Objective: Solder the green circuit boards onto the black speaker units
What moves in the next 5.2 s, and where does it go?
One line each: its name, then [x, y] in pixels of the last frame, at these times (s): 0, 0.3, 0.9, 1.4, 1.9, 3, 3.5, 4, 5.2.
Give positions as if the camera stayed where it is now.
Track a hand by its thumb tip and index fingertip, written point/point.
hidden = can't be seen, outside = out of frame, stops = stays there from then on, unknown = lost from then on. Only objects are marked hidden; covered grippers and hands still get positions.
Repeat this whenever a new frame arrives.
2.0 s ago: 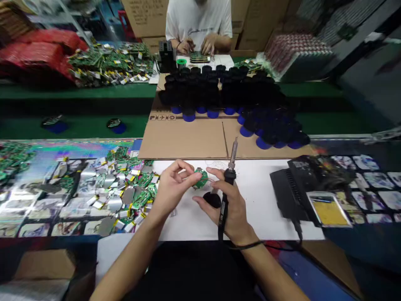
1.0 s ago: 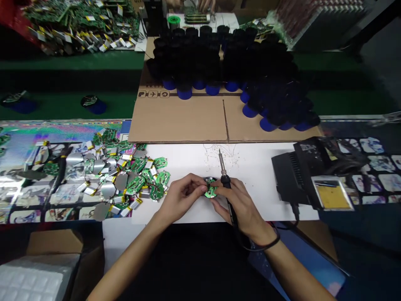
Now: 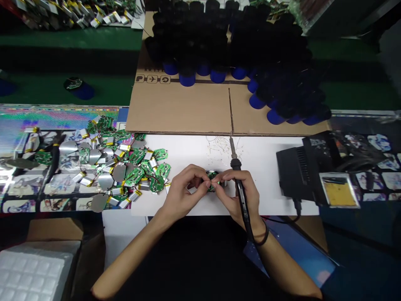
black soldering iron: [236, 168] [248, 180] [240, 201] [238, 200] [238, 199] [247, 184] [235, 164] [272, 206] [238, 211]
black and blue speaker unit: [212, 179] [213, 181] [212, 181] [212, 180] [211, 181] [211, 181] [213, 177] [217, 174] [218, 173]
green circuit board: [212, 181] [211, 181] [208, 181] [207, 181] [207, 181] [208, 181] [213, 179] [218, 176] [218, 175]
right hand: [214, 184]/[224, 179] [262, 191]/[252, 171] [243, 204]/[244, 199] [240, 202]/[243, 201] [240, 201]/[242, 200] [226, 197]/[230, 185] [218, 185]/[220, 172] [279, 217]/[281, 204] [239, 218]/[239, 212]

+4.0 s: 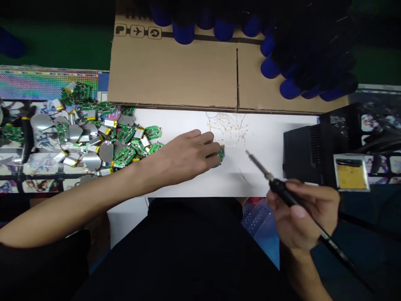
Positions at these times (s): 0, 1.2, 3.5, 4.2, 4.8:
black soldering iron: [279, 189] [239, 194] [294, 107] [256, 90] [257, 145]
black and blue speaker unit: [219, 154] [220, 153] hidden outside outside
black and blue speaker unit: [271, 64] [271, 64] [271, 64] [232, 98] [204, 160]
green circuit board: hidden hidden [150, 129] [147, 131] [197, 137]
right hand: [287, 202]/[291, 188] [239, 201]/[240, 195] [270, 122]/[272, 105] [240, 111]/[238, 100] [208, 162]/[229, 152]

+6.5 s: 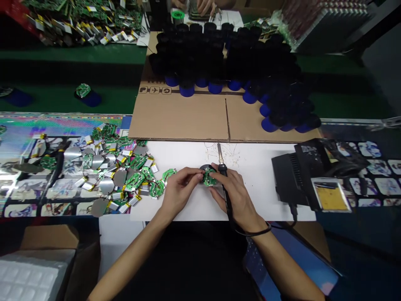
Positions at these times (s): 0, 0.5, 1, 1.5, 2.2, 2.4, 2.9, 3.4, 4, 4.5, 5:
black soldering iron: [223, 172] [225, 166] [228, 159] [225, 161] [226, 161] [226, 161] [229, 164] [245, 188] [234, 189] [235, 189] [251, 182]
left hand: [202, 175]/[203, 173] [205, 175]/[204, 177] [209, 180]/[208, 180] [209, 183]/[209, 183] [206, 178]/[205, 179] [206, 179]/[204, 180] [204, 178]/[204, 180] [203, 177]/[206, 181] stops
right hand: [213, 187]/[210, 174] [211, 184]/[213, 173] [212, 177]/[220, 167] [209, 180]/[216, 171] [209, 179]/[218, 168] [209, 180]/[217, 169] [217, 181]/[219, 174] [245, 188]/[248, 184] [235, 192]/[237, 188] [235, 191]/[238, 187] [251, 188]/[257, 179]

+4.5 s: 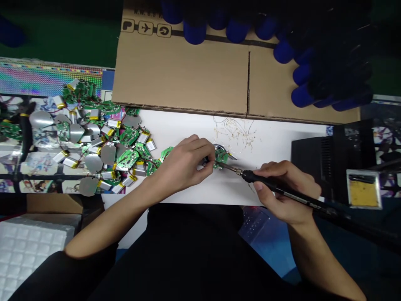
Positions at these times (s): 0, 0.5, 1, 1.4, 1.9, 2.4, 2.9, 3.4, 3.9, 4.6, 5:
black soldering iron: [251, 177] [280, 172] [248, 151] [247, 144] [289, 166] [250, 195] [248, 194] [248, 196] [289, 181] [352, 78] [351, 88]
black and blue speaker unit: [219, 156] [219, 155] [223, 156] [229, 155] [233, 156] [232, 156] [230, 156] [229, 156] [234, 155] hidden outside
green circuit board: [221, 157] [221, 158] [225, 159] [233, 159] [236, 159] [235, 159] [233, 158] [233, 158] [239, 157] hidden outside
black and blue speaker unit: [303, 94] [303, 94] [303, 94] [303, 94] [303, 94] [303, 94] [303, 94] [303, 94] [303, 94] [304, 92] [290, 98]
left hand: [209, 159]/[213, 164] [209, 159]/[213, 164] [214, 160]/[215, 164] [217, 164]/[220, 164] [220, 161]/[218, 165] [221, 161]/[215, 167] [221, 161]/[216, 166] [220, 161]/[214, 165] [219, 160]/[216, 165] [192, 145]/[177, 135] [85, 28]/[45, 24]
right hand: [252, 180]/[256, 176] [279, 181]/[290, 169] [223, 170]/[228, 158] [227, 165]/[229, 153] [291, 186]/[294, 166] [250, 201]/[254, 194] [249, 198]/[252, 194] [251, 201]/[254, 197] [276, 190]/[297, 184] [297, 101]/[316, 77] [296, 101]/[312, 83]

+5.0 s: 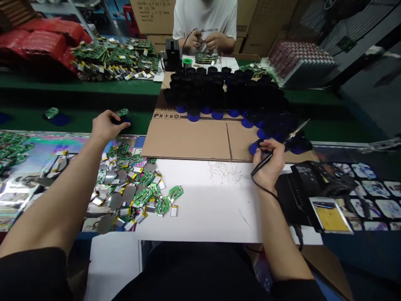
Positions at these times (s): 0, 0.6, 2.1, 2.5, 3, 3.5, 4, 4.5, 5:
black soldering iron: [282, 145] [234, 199] [256, 190] [241, 191] [220, 189] [228, 182] [225, 184] [230, 179] [230, 180]
black and blue speaker unit: [122, 120] [123, 129] stops
green circuit board: [122, 112] [126, 124] stops
black and blue speaker unit: [258, 149] [210, 201] [212, 202] [215, 192] [208, 192] stops
green circuit board: [176, 192] [175, 193] [234, 199] [222, 199] [209, 197] [210, 195] [209, 193] stops
left hand: [137, 121]/[118, 121] [178, 191]/[177, 191] [212, 216]/[209, 192] [212, 195]/[213, 191] [207, 194]/[205, 195] [209, 198]/[210, 199] [210, 203]/[211, 204] [210, 201]/[212, 202] [209, 199]/[212, 200]
right hand: [258, 152]/[262, 143] [217, 216]/[217, 207] [231, 208]/[239, 195] [222, 209]/[224, 197] [210, 205]/[207, 195] [217, 197]/[214, 193] [215, 201]/[213, 197] [213, 197]/[219, 186] [212, 196]/[222, 190]

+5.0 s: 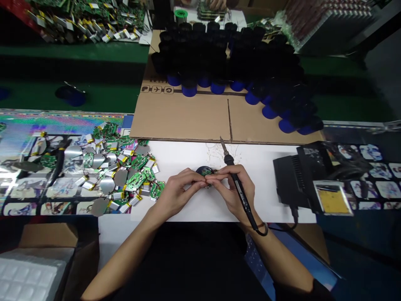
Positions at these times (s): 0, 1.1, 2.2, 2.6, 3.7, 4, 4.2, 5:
black soldering iron: [229, 163] [227, 160] [227, 162] [225, 162] [241, 191] [233, 192] [232, 192] [240, 192]
right hand: [208, 180]/[220, 174] [207, 182]/[215, 170] [208, 181]/[211, 173] [208, 181]/[211, 171] [242, 190]/[244, 186] [235, 193]/[237, 190] [234, 193]/[236, 190] [241, 190]/[245, 190]

